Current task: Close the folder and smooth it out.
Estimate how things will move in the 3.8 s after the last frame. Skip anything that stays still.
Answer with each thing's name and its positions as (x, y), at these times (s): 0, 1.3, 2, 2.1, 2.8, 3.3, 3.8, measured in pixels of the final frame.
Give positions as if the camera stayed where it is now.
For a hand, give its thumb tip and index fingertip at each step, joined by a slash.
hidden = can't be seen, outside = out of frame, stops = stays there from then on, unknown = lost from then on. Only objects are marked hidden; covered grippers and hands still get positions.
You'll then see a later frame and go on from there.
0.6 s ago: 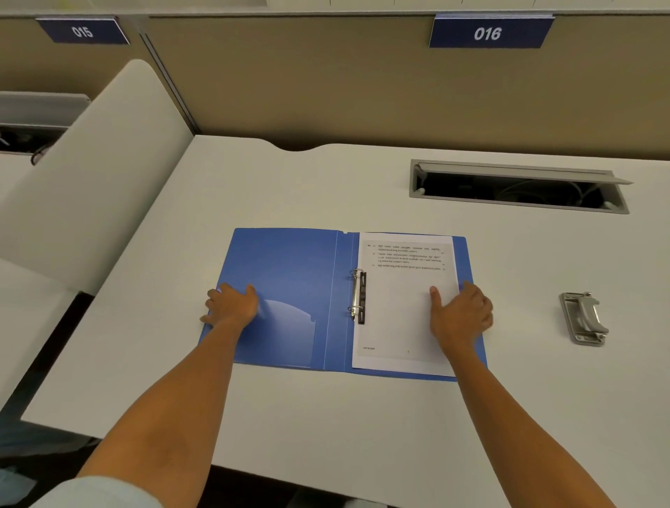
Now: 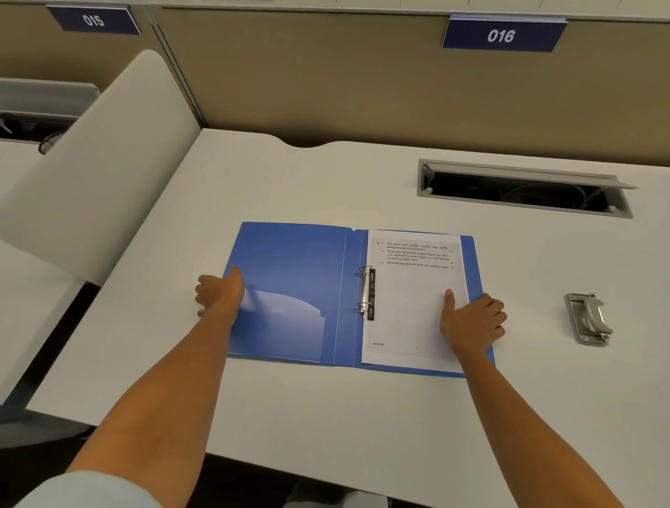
blue ring binder folder: (356, 299) (411, 299) (427, 293) (425, 295) (384, 281) (305, 250) (275, 233)
left hand: (233, 270)/(212, 283) (403, 183)/(393, 216) (428, 345)/(414, 288) (429, 344)/(414, 290) (386, 326)/(373, 277) (312, 297)/(293, 244) (283, 278)/(264, 229)
right hand: (451, 293)/(484, 304) (461, 240)/(447, 246) (467, 301)/(481, 278) (461, 308)/(475, 287) (401, 317)/(422, 287) (328, 290)/(341, 260) (303, 273)/(310, 243)

